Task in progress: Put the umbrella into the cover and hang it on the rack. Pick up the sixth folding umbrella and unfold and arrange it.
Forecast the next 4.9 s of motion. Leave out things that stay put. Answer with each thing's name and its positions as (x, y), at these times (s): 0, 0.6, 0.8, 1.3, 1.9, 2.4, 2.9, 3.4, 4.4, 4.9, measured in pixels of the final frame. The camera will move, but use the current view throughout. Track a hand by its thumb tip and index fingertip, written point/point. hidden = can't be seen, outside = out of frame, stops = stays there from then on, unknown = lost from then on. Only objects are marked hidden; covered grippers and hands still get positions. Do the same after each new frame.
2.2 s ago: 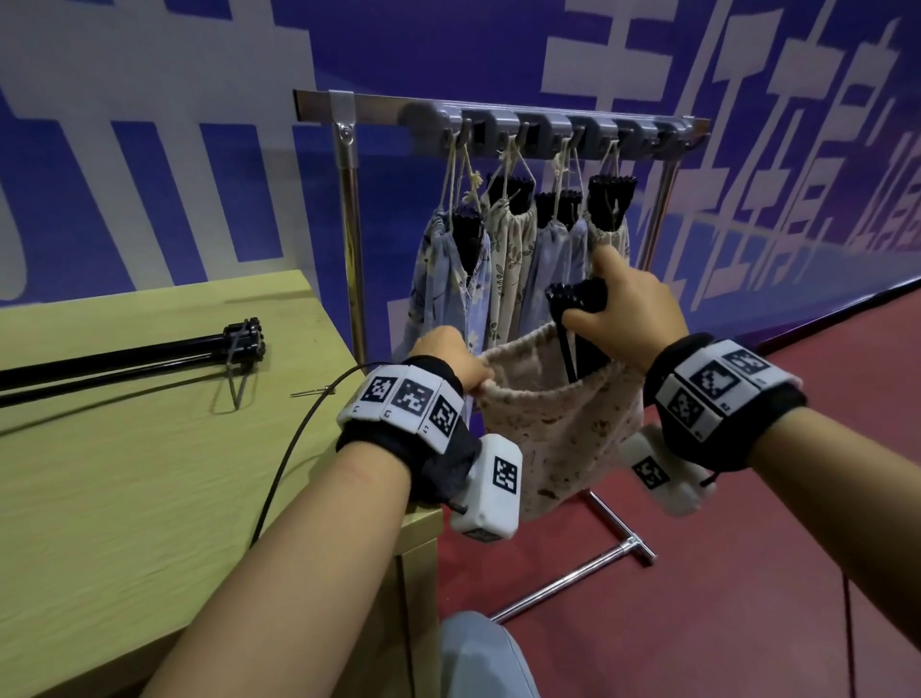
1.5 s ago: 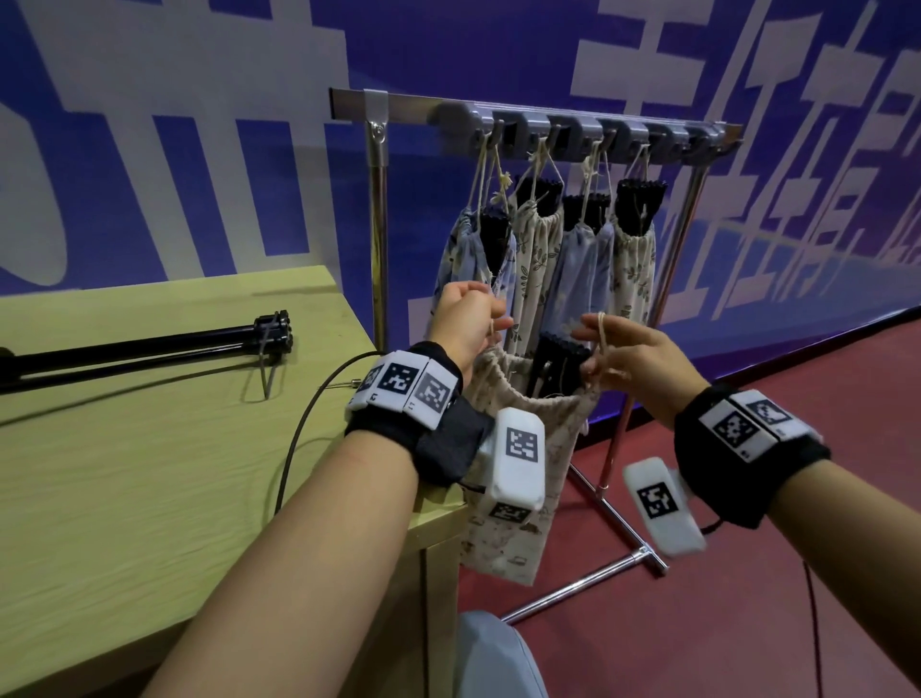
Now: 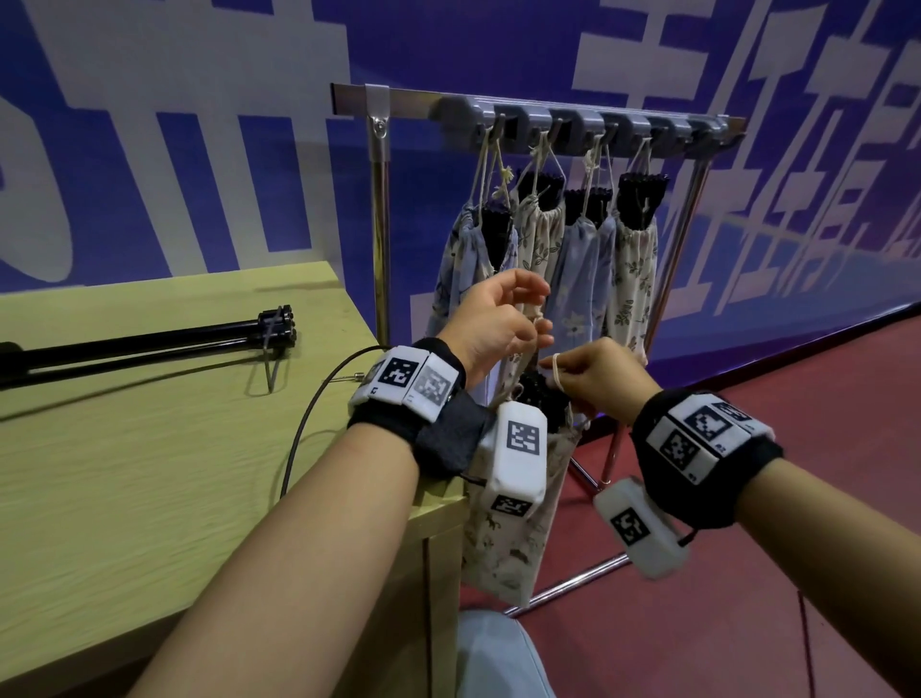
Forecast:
cream patterned drawstring bag: (521, 504) (548, 482) (552, 504) (541, 486) (545, 512) (667, 384) (714, 281) (705, 282) (702, 246) (702, 246)
black hand pump, look-alike: (538, 393) (495, 392) (536, 387) (529, 381) (556, 374) (653, 268) (730, 184) (681, 181) (695, 194) (695, 194)
left hand: (522, 343)/(545, 298) (503, 334)/(514, 333) (496, 319)/(497, 293) (523, 330)/(515, 291) (563, 289)/(561, 256) (666, 168)/(674, 152) (733, 67)/(736, 73) (719, 104)/(733, 103) (654, 24)/(656, 65) outside/(542, 4)
right hand: (552, 374)/(547, 383) (554, 317)/(543, 347) (561, 318)/(551, 347) (555, 328)/(546, 339) (570, 341)/(550, 342) (660, 234)/(646, 265) (734, 161)/(717, 173) (685, 172)/(673, 178) (695, 212)/(690, 215) (561, 174)/(559, 174)

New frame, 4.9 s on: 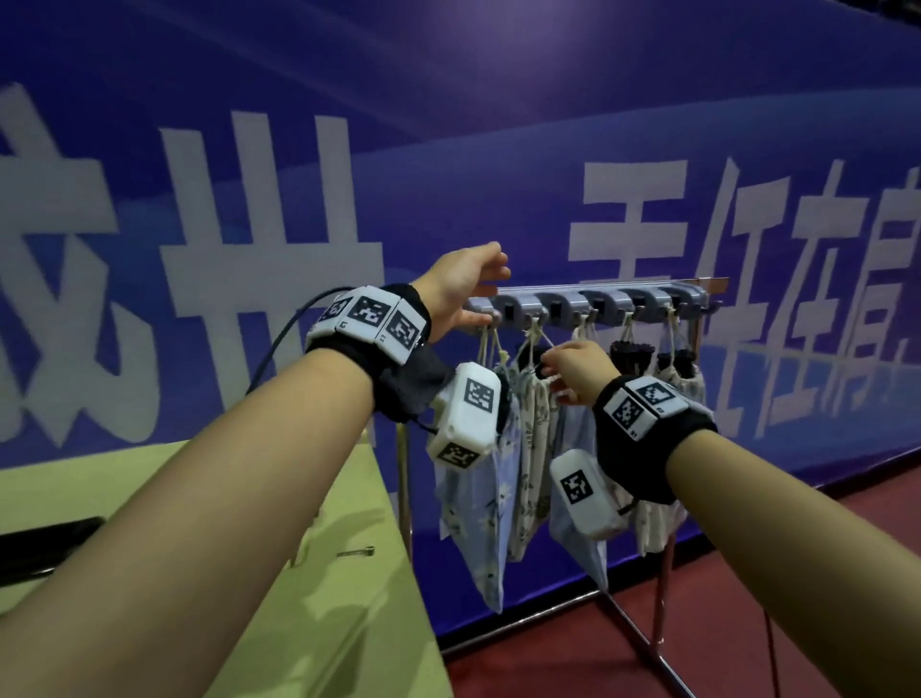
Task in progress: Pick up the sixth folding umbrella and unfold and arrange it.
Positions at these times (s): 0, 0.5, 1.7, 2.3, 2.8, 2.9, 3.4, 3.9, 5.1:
black hand pump with hose: (43, 550) (43, 550) (43, 550) outside outside outside outside (19, 488) (14, 504)
left hand: (495, 244)/(510, 263) (307, 265)/(341, 278) (26, 508)/(35, 499) outside outside outside outside outside (40, 466)/(62, 468)
right hand: (545, 362)/(540, 367) (389, 378)/(381, 384) (240, 457)/(224, 457) (292, 486)/(297, 486) (276, 465)/(265, 477) (277, 456)/(258, 469) (316, 403)/(323, 377) (347, 411)/(368, 367) (284, 424)/(313, 394)

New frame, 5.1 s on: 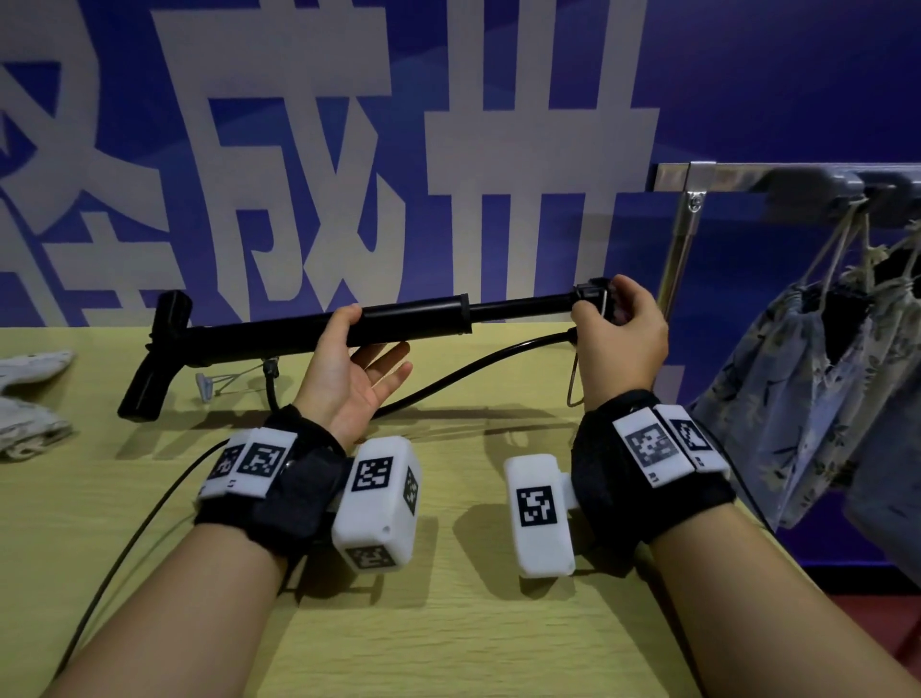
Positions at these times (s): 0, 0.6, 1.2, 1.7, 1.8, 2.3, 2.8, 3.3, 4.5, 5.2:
black hand pump with hose: (386, 322) (386, 336) (338, 373) (346, 372) (345, 371) (358, 365) (422, 333) (443, 345) (436, 369) (445, 380)
left hand: (363, 305)/(376, 312) (243, 302)/(262, 308) (197, 344)/(204, 349) (236, 339)/(247, 348) (241, 339)/(246, 351) (270, 325)/(274, 339) (275, 363)/(267, 359) (253, 344)/(268, 328) (261, 348)/(268, 332) (271, 355)/(276, 340)
right hand: (583, 302)/(612, 273) (587, 315)/(590, 310) (541, 351)/(533, 359) (521, 355)/(510, 360) (516, 355)/(504, 363) (481, 350)/(489, 364) (545, 326)/(544, 336) (560, 323)/(564, 331) (554, 347)/(553, 361) (559, 366)/(555, 382)

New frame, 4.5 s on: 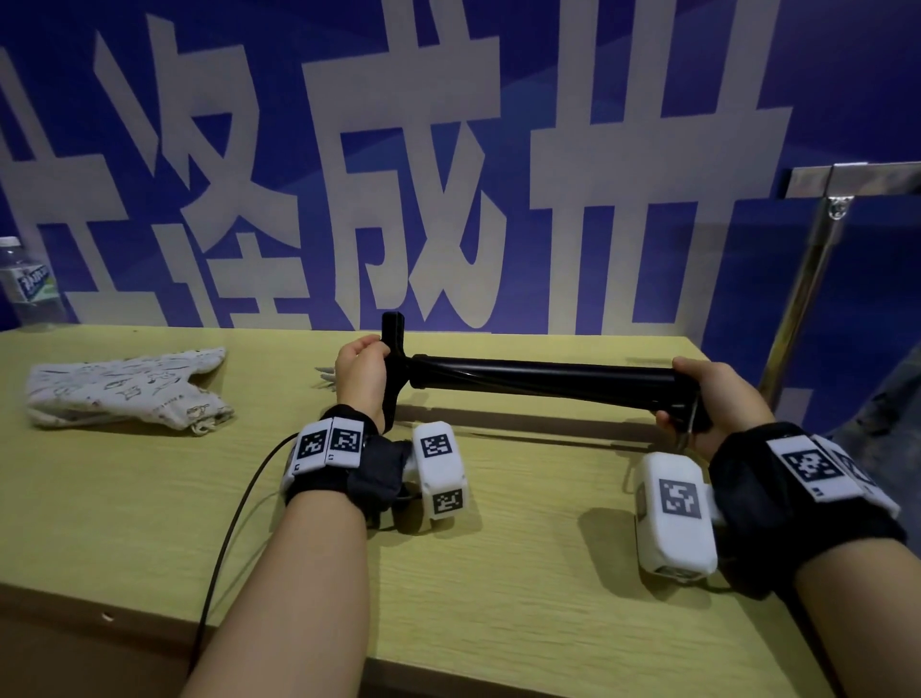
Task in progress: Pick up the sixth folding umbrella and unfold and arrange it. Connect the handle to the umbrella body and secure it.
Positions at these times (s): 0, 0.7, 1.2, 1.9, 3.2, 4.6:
black hand pump with hose: (540, 380) (548, 390) (531, 407) (519, 400) (666, 462) (640, 470)
small metal inflation needle: hidden hidden hidden hidden (574, 380) (589, 398)
left hand: (381, 352)/(386, 338) (388, 359)/(392, 345) (368, 383)/(380, 360) (386, 374)/(384, 369) (545, 398)/(536, 412) (481, 368)/(493, 359)
right hand: (667, 363)/(665, 378) (671, 383)/(666, 399) (664, 368)/(651, 396) (787, 485)/(790, 480) (561, 406)/(562, 413) (588, 416)/(570, 428)

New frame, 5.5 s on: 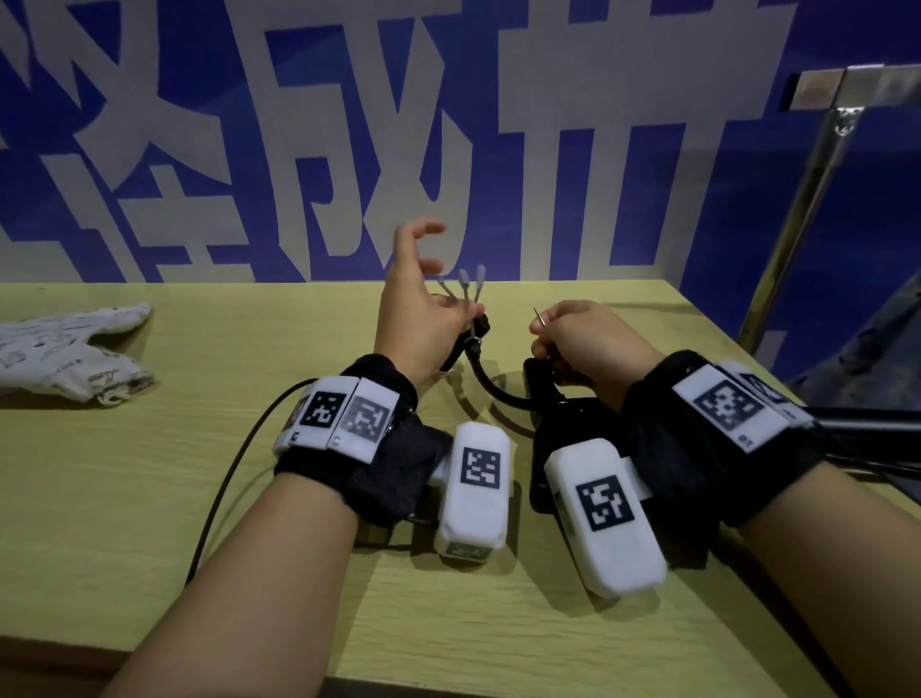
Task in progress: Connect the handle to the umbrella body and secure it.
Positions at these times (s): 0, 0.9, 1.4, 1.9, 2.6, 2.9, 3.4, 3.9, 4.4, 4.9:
small metal inflation needle: (540, 318) (534, 325) (532, 328) (524, 323) (521, 326) (521, 327) (519, 334) (511, 337) (516, 349) (434, 303)
left hand: (474, 304)/(448, 232) (463, 343)/(477, 351) (491, 351)/(479, 369) (494, 330)/(491, 348) (502, 319)/(503, 334) (508, 321)/(514, 320) (498, 331)/(513, 332) (492, 333)/(513, 339) (497, 342)/(520, 348) (422, 311)/(432, 311)
right hand: (538, 328)/(532, 332) (561, 317)/(524, 317) (542, 329)/(531, 327) (514, 337)/(521, 341) (505, 345)/(512, 356) (504, 347)/(512, 355) (526, 337)/(520, 347) (511, 341)/(510, 330) (521, 345)/(514, 354) (538, 377)/(551, 350)

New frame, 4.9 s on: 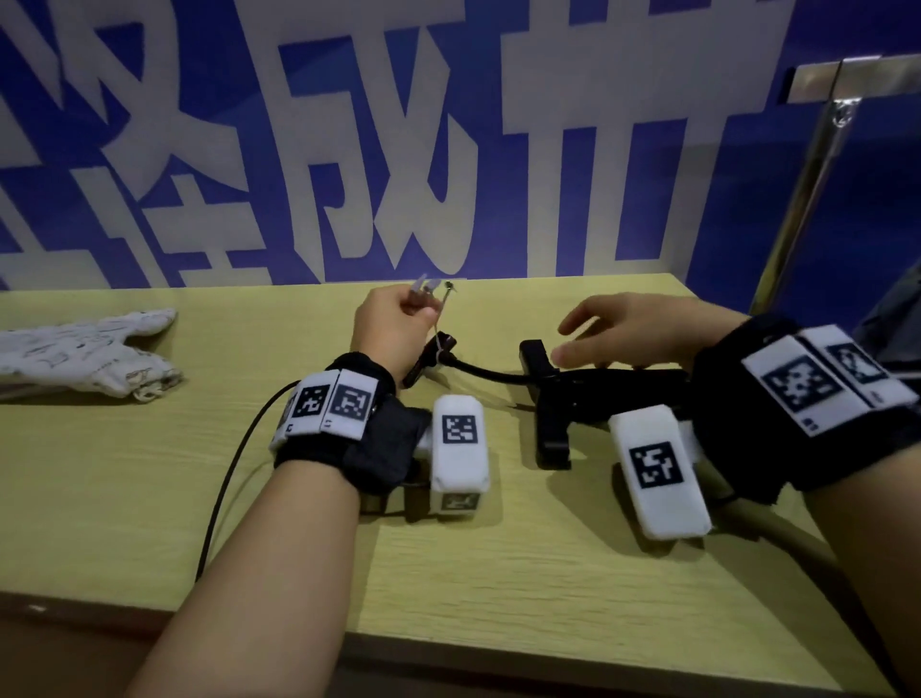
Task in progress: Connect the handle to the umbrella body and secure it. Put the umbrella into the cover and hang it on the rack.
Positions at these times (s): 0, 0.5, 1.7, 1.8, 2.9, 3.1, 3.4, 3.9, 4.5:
black hand pump with hose: (662, 391) (668, 395) (651, 374) (648, 368) (703, 383) (813, 413) outside (827, 414) (847, 449)
small metal inflation needle: (443, 299) (379, 303) (485, 329) (481, 328) (482, 310) (548, 309) (650, 339) (706, 274) (732, 241)
white printed drawstring bag: (83, 358) (83, 358) (83, 358) (83, 358) (137, 355) (153, 353) (489, 302) (654, 246) (760, 484)
left hand: (431, 308)/(441, 308) (424, 309)/(436, 321) (471, 354)/(492, 339) (462, 346)/(458, 308) unknown
right hand: (542, 367)/(555, 342) (550, 403)/(543, 352) (509, 420)/(511, 368) (507, 407)/(512, 360) (498, 405)/(526, 354) (561, 393)/(599, 368) (681, 423)/(702, 401) (708, 362)/(747, 365) (661, 413)/(687, 409)

